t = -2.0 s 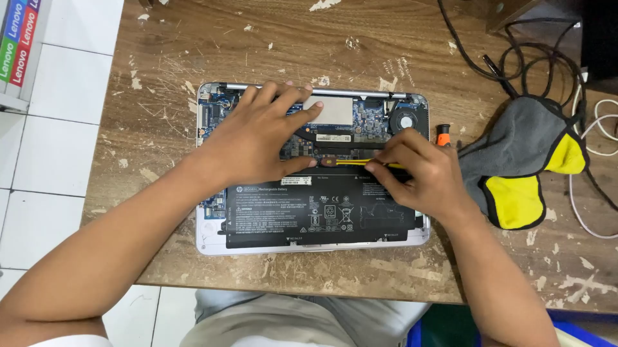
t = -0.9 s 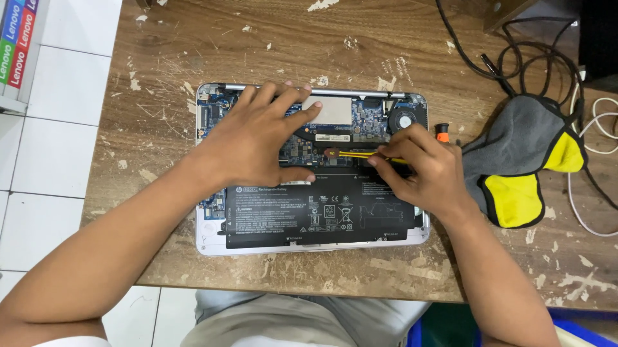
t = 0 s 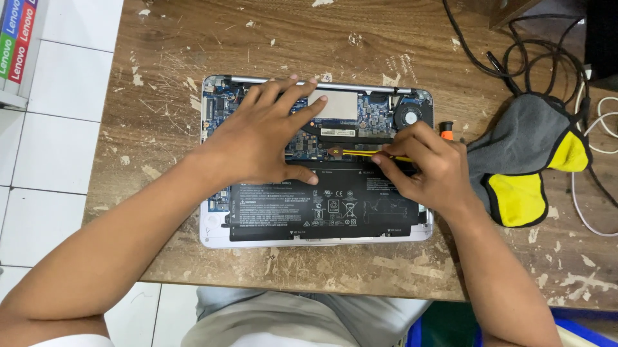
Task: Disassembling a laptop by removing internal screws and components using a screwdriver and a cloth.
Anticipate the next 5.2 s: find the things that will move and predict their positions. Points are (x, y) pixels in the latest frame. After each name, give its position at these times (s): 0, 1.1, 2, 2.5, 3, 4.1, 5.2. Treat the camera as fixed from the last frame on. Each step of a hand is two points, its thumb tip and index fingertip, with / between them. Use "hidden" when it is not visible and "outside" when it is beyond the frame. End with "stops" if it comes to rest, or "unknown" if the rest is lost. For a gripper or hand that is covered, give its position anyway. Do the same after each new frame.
yellow toothbrush: (373, 154) (368, 159) (364, 165) (353, 171) (370, 150) (433, 110) (429, 113)
grey and yellow cloth: (526, 156) (526, 156) (526, 156) (526, 156) (526, 156) (526, 156) (511, 162)
left hand: (317, 183)/(325, 98) (313, 185)/(325, 91) (314, 151)/(327, 92) (312, 143)/(326, 93) (314, 140)/(326, 92) (315, 144)/(329, 107) (298, 141)/(310, 102)
right hand: (373, 153)/(388, 154) (370, 161)/(382, 161) (363, 170)/(375, 168) (354, 177)/(366, 173) (372, 155)/(382, 153) (441, 115)/(453, 100) (495, 174)/(483, 159)

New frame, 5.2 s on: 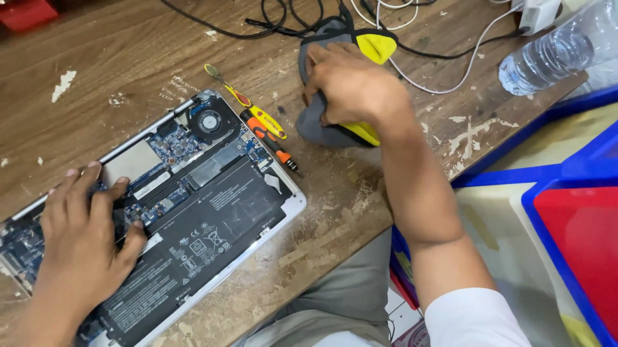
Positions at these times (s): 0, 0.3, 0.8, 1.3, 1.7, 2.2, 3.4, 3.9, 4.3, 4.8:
grey and yellow cloth: (343, 92) (348, 154) (295, 252) (307, 242) (272, 252) (182, 286) (295, 226) (248, 255) (176, 283) (294, 230)
left hand: (136, 227)/(119, 187) (126, 231)/(109, 190) (113, 248)/(96, 208) (120, 247)/(105, 206) (113, 226)/(110, 193) (98, 224)/(105, 196) (92, 221)/(98, 201) (98, 220)/(99, 197) (88, 218)/(97, 196) (90, 223)/(94, 205)
right hand: (331, 116)/(314, 110) (348, 142)/(346, 138) (243, 216)/(233, 196) (245, 232)/(229, 206) (191, 256)/(165, 239) (95, 343)/(75, 340) (211, 210)/(207, 191) (151, 263)/(138, 252) (113, 317)/(61, 334) (207, 224)/(204, 215)

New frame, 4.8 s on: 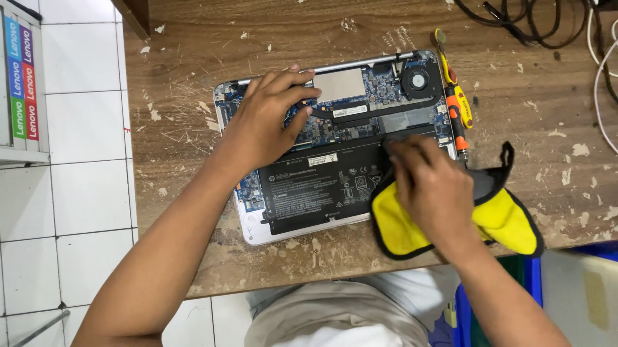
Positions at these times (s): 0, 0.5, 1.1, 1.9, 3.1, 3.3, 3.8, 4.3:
grey and yellow cloth: (464, 204) (428, 205) (421, 205) (398, 200) (527, 113) (523, 108) (536, 114) (542, 105)
opened silver laptop: (337, 144) (337, 144) (337, 144) (337, 144) (344, 163) (343, 165) (340, 164) (311, 178)
left hand: (306, 111)/(319, 97) (309, 111)/(321, 97) (305, 110)/(318, 97) (321, 126)/(322, 92) (330, 187)/(340, 107) (328, 187)/(340, 108) (327, 191)/(340, 106) (295, 204)/(307, 122)
right hand: (391, 161)/(389, 151) (355, 163)/(349, 151) (336, 177)/(327, 167) (326, 184)/(306, 174) (480, 91)/(470, 85) (457, 115)/(443, 105) (453, 128)/(439, 118) (461, 117)/(442, 107)

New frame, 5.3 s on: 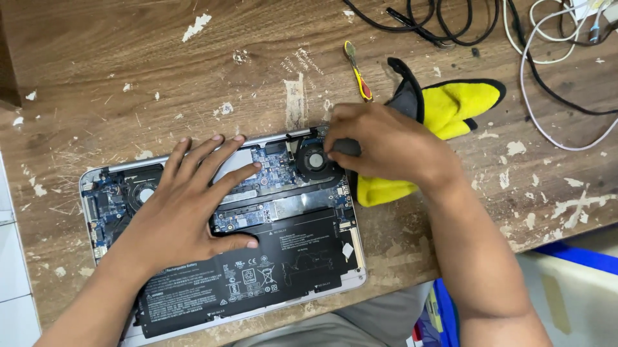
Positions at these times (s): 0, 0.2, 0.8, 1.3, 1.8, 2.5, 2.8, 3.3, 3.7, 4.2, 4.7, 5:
grey and yellow cloth: (420, 125) (420, 129) (416, 128) (415, 137) (415, 142) (396, 133) (398, 134) (403, 134) (413, 134) (418, 138) (407, 140) (423, 147)
left hand: (258, 249)/(260, 165) (257, 248)/(260, 167) (256, 250)/(258, 168) (257, 251)/(256, 169) (310, 187)/(313, 135) (288, 180)/(293, 147) (286, 180)/(292, 148) stops
right hand: (337, 155)/(327, 153) (341, 173)/(335, 172) (337, 165)/(327, 161) (335, 168)/(327, 163) (338, 160)/(333, 150) (308, 169)/(304, 162) (313, 166)/(308, 157) (324, 181)/(318, 174) (330, 168)/(328, 156) (330, 164)/(332, 154) (319, 164)/(317, 155) (334, 153)/(336, 145)

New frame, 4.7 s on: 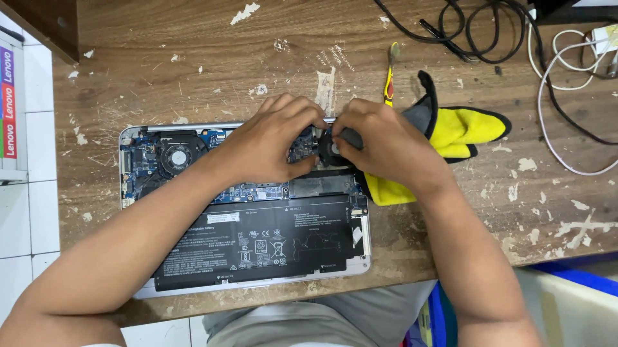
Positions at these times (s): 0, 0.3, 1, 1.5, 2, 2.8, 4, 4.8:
grey and yellow cloth: (428, 136) (442, 144) (423, 139) (446, 148) (454, 154) (455, 152) stops
left hand: (312, 161)/(319, 133) (312, 162)/(320, 134) (310, 161)/(319, 132) (317, 160)/(328, 128) (328, 155)/(348, 133) (329, 159)/(346, 133) (318, 181)/(346, 165) (320, 173)/(351, 165)
right hand: (341, 149)/(341, 141) (357, 141)/(360, 134) (335, 144)/(331, 136) (366, 126)/(370, 116) (373, 134)/(373, 122) (366, 149)/(362, 142) (367, 151)/(360, 146) (368, 160)/(359, 154)

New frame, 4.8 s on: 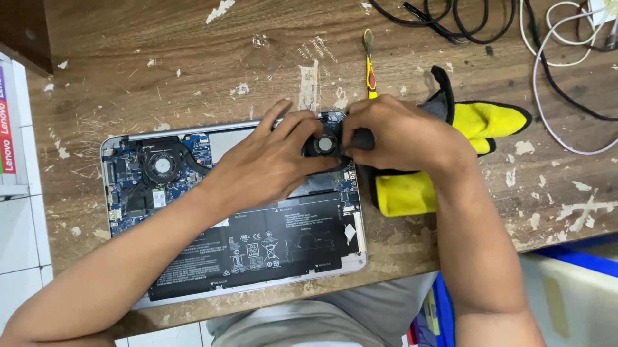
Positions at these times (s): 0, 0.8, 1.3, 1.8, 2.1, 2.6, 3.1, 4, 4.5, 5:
grey and yellow cloth: (442, 138) (442, 142) (435, 133) (423, 130) (417, 132) (423, 130) (415, 131) (415, 133) (429, 140) (415, 134)
left hand: (307, 172)/(338, 161) (302, 159)/(323, 141) (303, 164)/(315, 122) (302, 165)/(312, 122) (302, 165)/(312, 123) (303, 164)/(314, 123) (307, 163)/(308, 127) (309, 164)/(311, 116) (308, 165)/(313, 116) (307, 164)/(308, 123)
right hand: (356, 155)/(347, 149) (366, 116)/(360, 112) (343, 143)/(337, 141) (337, 163)/(331, 162) (331, 161)/(325, 161) (336, 156)/(326, 149) (314, 146)/(313, 140) (313, 151)/(311, 146) (330, 120)/(329, 119) (314, 137)/(314, 131)

